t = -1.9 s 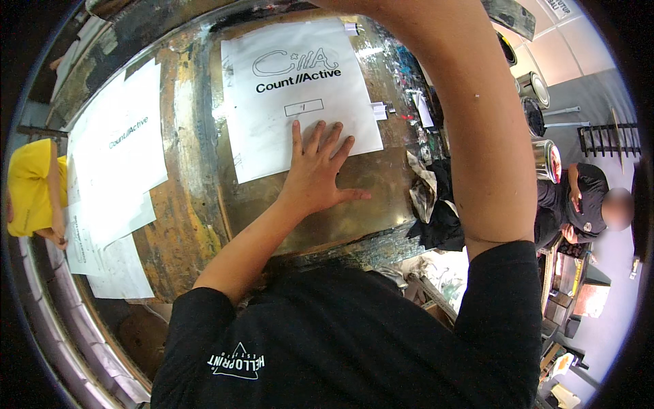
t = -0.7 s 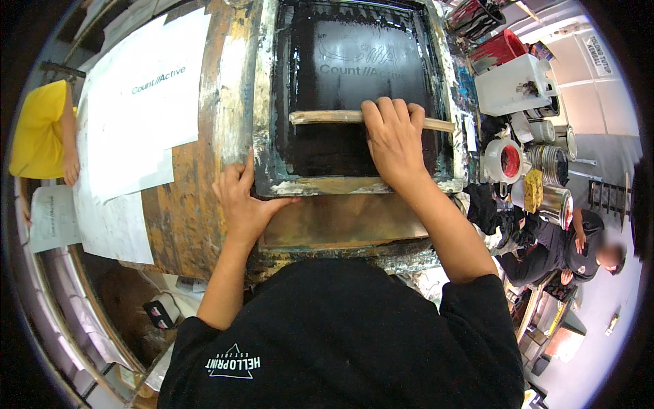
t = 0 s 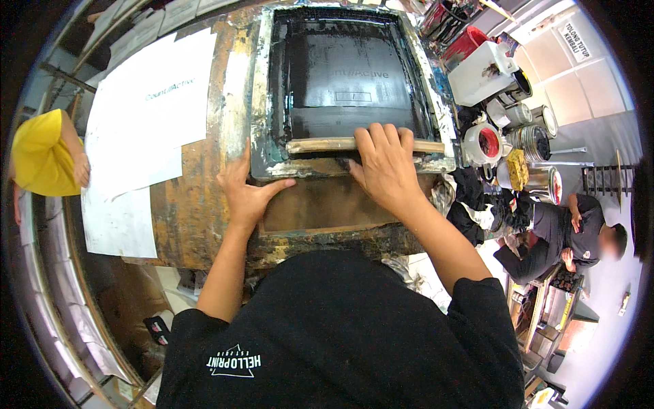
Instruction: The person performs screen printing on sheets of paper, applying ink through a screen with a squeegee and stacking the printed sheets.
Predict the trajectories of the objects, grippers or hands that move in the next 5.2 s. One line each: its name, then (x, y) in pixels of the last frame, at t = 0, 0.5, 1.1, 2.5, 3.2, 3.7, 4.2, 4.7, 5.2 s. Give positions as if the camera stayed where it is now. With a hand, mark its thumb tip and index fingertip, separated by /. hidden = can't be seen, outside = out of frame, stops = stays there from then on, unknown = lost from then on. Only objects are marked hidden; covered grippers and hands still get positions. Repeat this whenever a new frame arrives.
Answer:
wooden screen printing frame: (349, 90) (337, 29) (318, 0) (357, 5) (349, 10) (345, 90) (343, 87) (349, 77) outside
wooden squeegee: (365, 145) (403, 5) hidden hidden hidden (362, 131) (354, 114) (372, 131) outside
white printed sheet: hidden (345, 97) (339, 83) (217, 103) (217, 103) (217, 103) hidden hidden hidden
white printed sheet: (167, 99) (167, 99) (167, 99) (346, 93) (361, 92) hidden hidden hidden (344, 89)
left hand: (292, 183)/(250, 141) (217, 68)/(208, 57) (271, 44)/(265, 46) (394, 180)/(388, 115) (325, 104)/(303, 72) (293, 187)/(251, 144) (294, 195)/(254, 149) (288, 169)/(242, 126) (291, 39)/(281, 39)
right hand: (354, 159)/(361, 140) outside/(406, 6) outside outside outside (369, 143)/(361, 121) (361, 118)/(354, 112) (367, 142)/(371, 116) outside

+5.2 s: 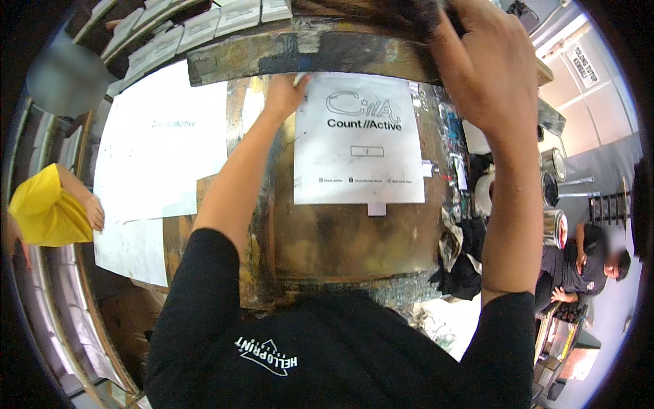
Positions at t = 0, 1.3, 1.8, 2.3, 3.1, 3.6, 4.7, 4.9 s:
wooden screen printing frame: (347, 51) (341, 53) (371, 66) (363, 109) (358, 140) (354, 142) (325, 68) (327, 61)
wooden squeegee: (429, 18) (422, 22) hidden hidden (381, 188) (368, 180) hidden hidden
white printed sheet: (358, 139) (129, 237) (129, 237) (129, 237) (129, 237) hidden hidden hidden
white printed sheet: (176, 131) (175, 133) (336, 132) (359, 144) hidden hidden (353, 139) (354, 140)
left hand: (306, 79)/(297, 78) (210, 169)/(188, 140) (388, 166)/(392, 142) (412, 179)/(412, 151) (304, 240)/(267, 196) (302, 241)/(267, 199) (293, 75)/(285, 63) (297, 77)/(293, 76)
right hand: outside/(449, 25) (420, 23)/(439, 7) outside/(445, 35) unknown

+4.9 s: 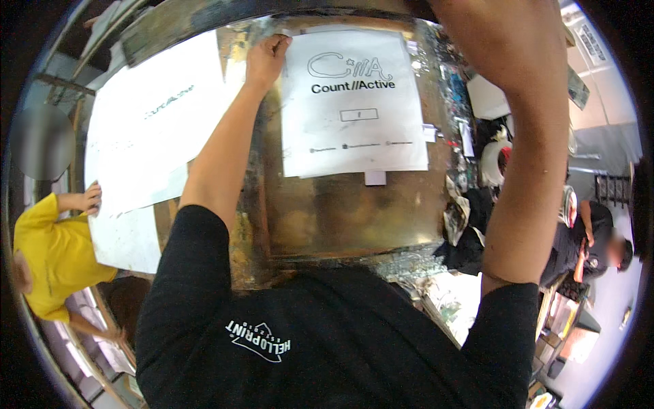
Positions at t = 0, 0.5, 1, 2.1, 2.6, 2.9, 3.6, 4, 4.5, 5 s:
wooden screen printing frame: (307, 8) (319, 22) (328, 7) (378, 33) (358, 106) (357, 104) (368, 107) (364, 36) (336, 15) (318, 24)
wooden squeegee: hidden outside outside hidden (379, 154) (372, 164) (388, 153) (478, 30) (457, 4) outside
white printed sheet: (354, 104) (196, 148) (124, 192) (124, 192) hidden hidden hidden hidden hidden hidden
white printed sheet: (172, 110) (172, 110) (174, 110) (370, 111) hidden hidden hidden (378, 125) (359, 102) (178, 179)
left hand: (289, 40)/(285, 39) (134, 195)/(138, 195) (248, 162)/(215, 115) (402, 179)/(387, 115) (300, 207)/(260, 166) (299, 213)/(259, 167) (283, 192)/(234, 144) (274, 53)/(271, 48) (288, 39)/(284, 37) (132, 218)/(131, 221)
right hand: outside outside outside outside/(444, 2) (386, 162)/(379, 145) (378, 165)/(372, 159) (365, 175)/(385, 145) outside/(458, 8) unknown

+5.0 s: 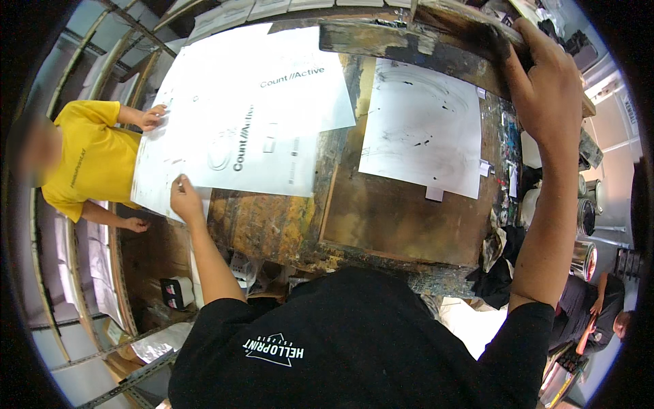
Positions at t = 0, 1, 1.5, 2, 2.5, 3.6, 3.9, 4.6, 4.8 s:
wooden screen printing frame: (429, 49) (496, 62) (457, 109) (429, 123) (431, 125) (427, 43) (437, 41) (433, 10) (459, 39)
wooden squeegee: (511, 39) (488, 93) (476, 117) (438, 152) (433, 182) (497, 96) (524, 50) (513, 9) (546, 55)
white printed sheet: (255, 145) (419, 139) (419, 139) hidden hidden hidden hidden hidden hidden
white printed sheet: (296, 82) (440, 130) (437, 176) hidden hidden (419, 128) (355, 130) (214, 163) (214, 163)
white printed sheet: hidden (288, 76) (288, 76) (288, 76) (288, 76) (288, 76) (288, 76) (286, 80) (382, 103)
left hand: (189, 171)/(185, 174) (458, 240)/(469, 182) (371, 147)/(327, 93) (361, 210)/(338, 157) (361, 207)/(338, 157) (377, 62)/(374, 56) (270, 109)/(267, 112) (344, 144)/(326, 94) (425, 200)/(421, 140)
right hand: (499, 41)/(514, 27) (505, 9)/(531, 52) (470, 132)/(483, 104) (443, 158)/(439, 149) (435, 186)/(432, 179) outside/(498, 20) (488, 5)/(508, 42) outside/(499, 15) outside/(511, 30)

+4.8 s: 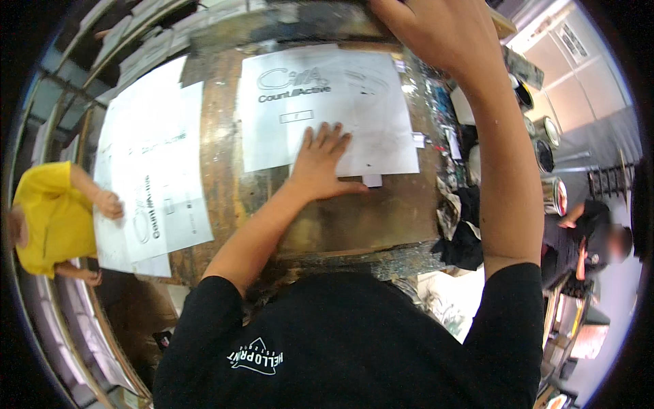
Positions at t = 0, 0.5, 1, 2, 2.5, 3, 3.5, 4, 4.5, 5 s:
wooden screen printing frame: (337, 26) (360, 30) (343, 75) (339, 101) (339, 101) (334, 96) (338, 82) (351, 116) (346, 116) (349, 112)
wooden squeegee: (439, 8) (407, 55) (376, 102) (369, 168) (369, 167) (366, 155) (383, 55) (367, 153) (359, 152) (368, 161)
white printed sheet: (294, 110) (354, 117) (344, 160) hidden hidden hidden (349, 144) hidden hidden hidden
left hand: (363, 190)/(345, 133) (413, 214)/(400, 155) (312, 167)/(324, 159) (358, 203)/(361, 193) (354, 203)/(356, 195) (262, 193)/(271, 185) (202, 144)/(216, 125) (302, 214)/(264, 176) (304, 220)/(266, 178) (300, 207)/(257, 168)
right hand: outside outside/(404, 3) (360, 112)/(382, 86) (349, 197)/(387, 163) (352, 195)/(387, 161) (346, 184)/(386, 146) (381, 63)/(391, 42) (377, 164)/(369, 142) (367, 155)/(360, 149) (376, 169)/(369, 149)

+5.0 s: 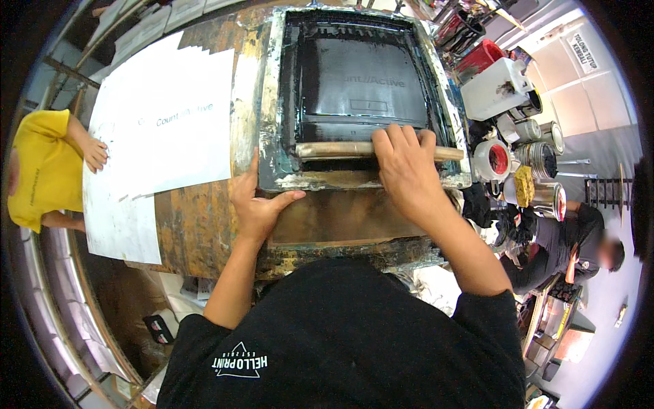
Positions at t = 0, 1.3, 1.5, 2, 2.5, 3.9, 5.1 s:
wooden screen printing frame: (362, 97) (348, 25) (345, 29) (355, 7) (397, 17) (355, 101) (354, 7)
wooden squeegee: (378, 150) outside outside outside (446, 13) (366, 126) outside
white printed sheet: hidden (293, 114) (204, 131) (110, 170) (110, 170) hidden hidden
white printed sheet: (184, 125) (184, 125) (184, 125) (215, 120) (373, 105) hidden (357, 107)
left hand: (303, 194)/(258, 150) (196, 115)/(198, 118) (137, 187)/(143, 189) (285, 199)/(262, 140) (407, 209)/(401, 148) (303, 206)/(267, 159) (291, 50)/(291, 36)
right hand: (385, 159)/(381, 139) (427, 0)/outside (422, 9)/outside outside outside (370, 133)/(365, 126) outside

